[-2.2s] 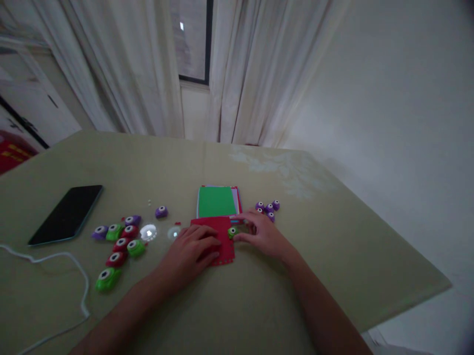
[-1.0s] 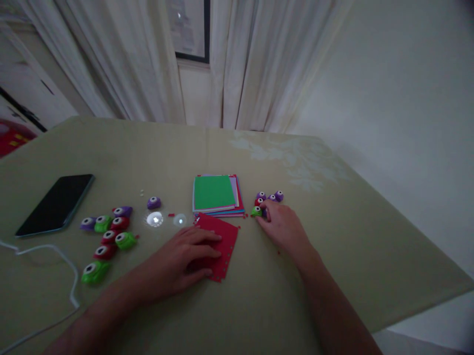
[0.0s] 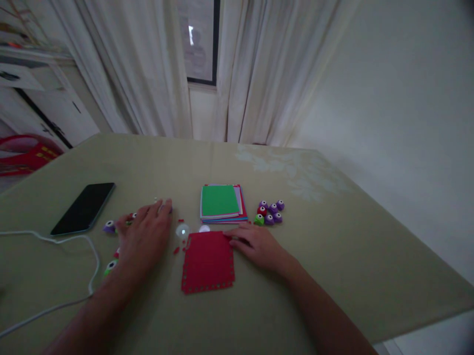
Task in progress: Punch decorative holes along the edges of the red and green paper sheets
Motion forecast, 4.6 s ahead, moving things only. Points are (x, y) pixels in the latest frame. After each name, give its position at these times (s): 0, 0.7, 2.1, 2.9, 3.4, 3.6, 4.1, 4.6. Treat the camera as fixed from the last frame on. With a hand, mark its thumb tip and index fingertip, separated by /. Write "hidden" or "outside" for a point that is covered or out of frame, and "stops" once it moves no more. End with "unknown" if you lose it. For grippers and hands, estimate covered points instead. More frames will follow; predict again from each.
red paper sheet with punched edges: (209, 260) (209, 260) (209, 254) (216, 249) (215, 247) (215, 247) (215, 247) (217, 251)
purple craft punch: (185, 219) (216, 235) (242, 231) (240, 232) (241, 229) (242, 229) (241, 230) (240, 234)
right hand: (232, 240)/(224, 234) (227, 241)/(221, 229) (243, 236)/(238, 229) (238, 240)/(237, 231) (240, 238)/(239, 227) (240, 238)/(240, 227) (239, 239)/(240, 227) (240, 240)/(238, 232)

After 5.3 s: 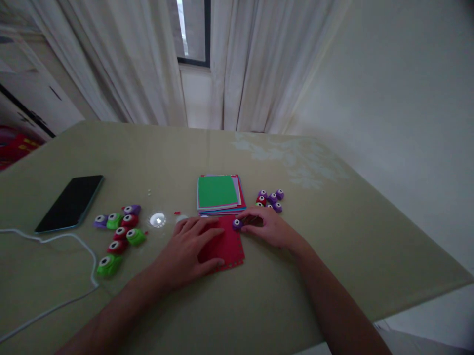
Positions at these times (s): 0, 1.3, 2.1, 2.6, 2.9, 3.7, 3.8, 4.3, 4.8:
right hand: (240, 229)/(235, 222) (241, 230)/(236, 223) (241, 230)/(236, 223) (241, 231)/(237, 222) (241, 230)/(236, 222) (236, 221)/(246, 222) stops

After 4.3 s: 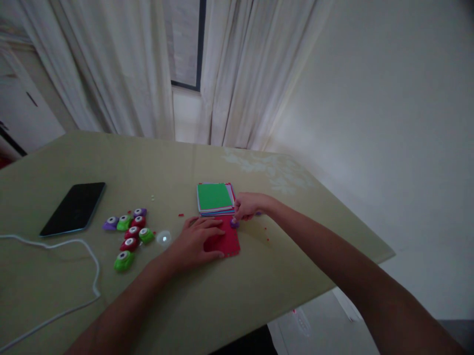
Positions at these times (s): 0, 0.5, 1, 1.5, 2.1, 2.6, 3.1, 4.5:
purple craft punch: (235, 223) (233, 220) (236, 219) (241, 217) (253, 200) (253, 197) (252, 201) (261, 199)
left hand: (223, 255)/(226, 233) (223, 255)/(226, 233) (222, 254)/(226, 234) (222, 255)/(226, 233) (219, 256)/(225, 235) (220, 254)/(222, 225) (221, 253)/(221, 224) (215, 245)/(214, 223)
right hand: (232, 225)/(240, 219) (235, 226)/(240, 220) (232, 228)/(239, 221) (232, 222)/(241, 220) (242, 225)/(239, 221) (242, 226)/(239, 223) (244, 228)/(241, 223) (246, 212)/(244, 203)

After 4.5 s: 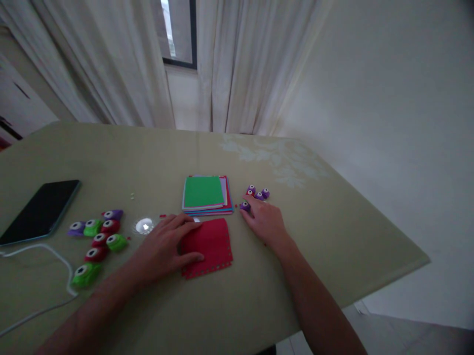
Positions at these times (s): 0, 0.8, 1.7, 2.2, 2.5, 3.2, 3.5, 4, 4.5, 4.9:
red paper sheet with punched edges: (206, 248) (207, 258) (207, 258) (207, 258) (206, 259) (203, 243) (206, 248) (206, 250) (203, 250) (203, 253)
purple craft punch: (113, 215) (129, 213) (202, 228) (222, 224) (232, 221) (232, 214) (232, 213) (230, 215) (229, 218) (224, 225)
left hand: (200, 251)/(201, 224) (139, 209)/(137, 203) (199, 232)/(202, 218) (203, 236)/(202, 226) (199, 237)/(191, 237) (196, 223)/(198, 222) (199, 226)/(200, 225) stops
right hand: (240, 211)/(239, 200) (223, 229)/(223, 220) (213, 242)/(213, 219) (223, 231)/(219, 216) (235, 226)/(230, 220) (232, 222)/(231, 213) (233, 222)/(232, 210) (230, 223)/(231, 212) (230, 225)/(228, 215) (225, 230)/(222, 221)

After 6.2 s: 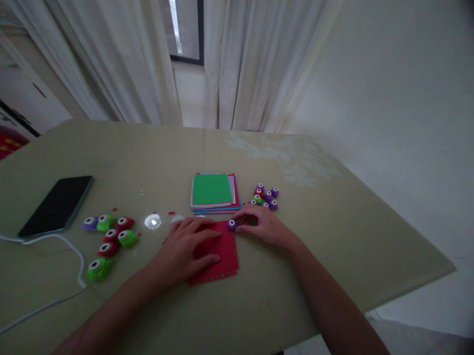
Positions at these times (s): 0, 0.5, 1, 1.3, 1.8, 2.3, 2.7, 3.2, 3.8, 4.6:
red paper sheet with punched edges: (213, 251) (213, 251) (213, 251) (213, 251) (213, 251) (213, 251) (213, 251) (213, 251) (213, 251) (213, 263)
purple craft punch: (233, 225) (232, 226) (232, 228) (232, 227) (232, 226) (232, 225) (232, 225) (232, 225) (234, 225) (244, 214)
left hand: (216, 254)/(220, 236) (216, 253)/(221, 236) (216, 252)/(222, 236) (216, 253)/(221, 236) (216, 254)/(222, 238) (216, 254)/(221, 237) (215, 253)/(222, 237) (216, 253)/(221, 237) (216, 253)/(220, 227) (211, 245)/(211, 221)
right hand: (234, 230)/(231, 221) (234, 230)/(231, 221) (233, 232)/(231, 221) (232, 231)/(231, 221) (231, 222)/(233, 221) (228, 225)/(233, 223) (229, 224)/(240, 228) (229, 225)/(243, 228) (234, 232)/(230, 222) (242, 219)/(236, 208)

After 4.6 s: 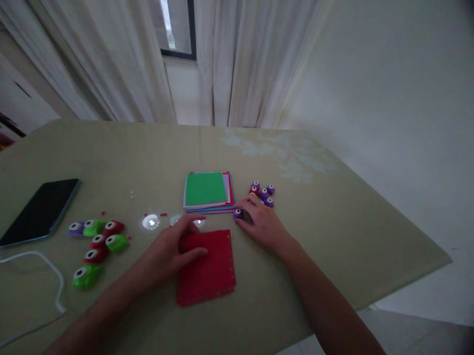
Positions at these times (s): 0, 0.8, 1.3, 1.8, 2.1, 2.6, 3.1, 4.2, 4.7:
red paper sheet with punched edges: (207, 265) (203, 231) (200, 222) (205, 211) (204, 211) (213, 200) (201, 213) (222, 199) (215, 219)
purple craft punch: (238, 213) (244, 206) (248, 200) stops
red craft punch: (113, 228) (113, 228) (113, 228) (113, 228) (113, 228) (113, 228) (113, 228) hidden (171, 228)
left hand: (205, 246)/(204, 222) (196, 219)/(193, 220) (191, 215)/(188, 211) (192, 217)/(189, 220) (204, 232)/(203, 229) (194, 217)/(195, 223) (194, 216)/(193, 222) (136, 213)/(142, 209) (177, 230)/(176, 225)
right hand: (237, 218)/(231, 207) (230, 216)/(234, 215) (219, 221)/(223, 222) (223, 220)/(233, 220) (223, 217)/(233, 222) (229, 207)/(236, 215) (231, 205)/(228, 208) (234, 205)/(236, 204) (228, 214)/(230, 216)

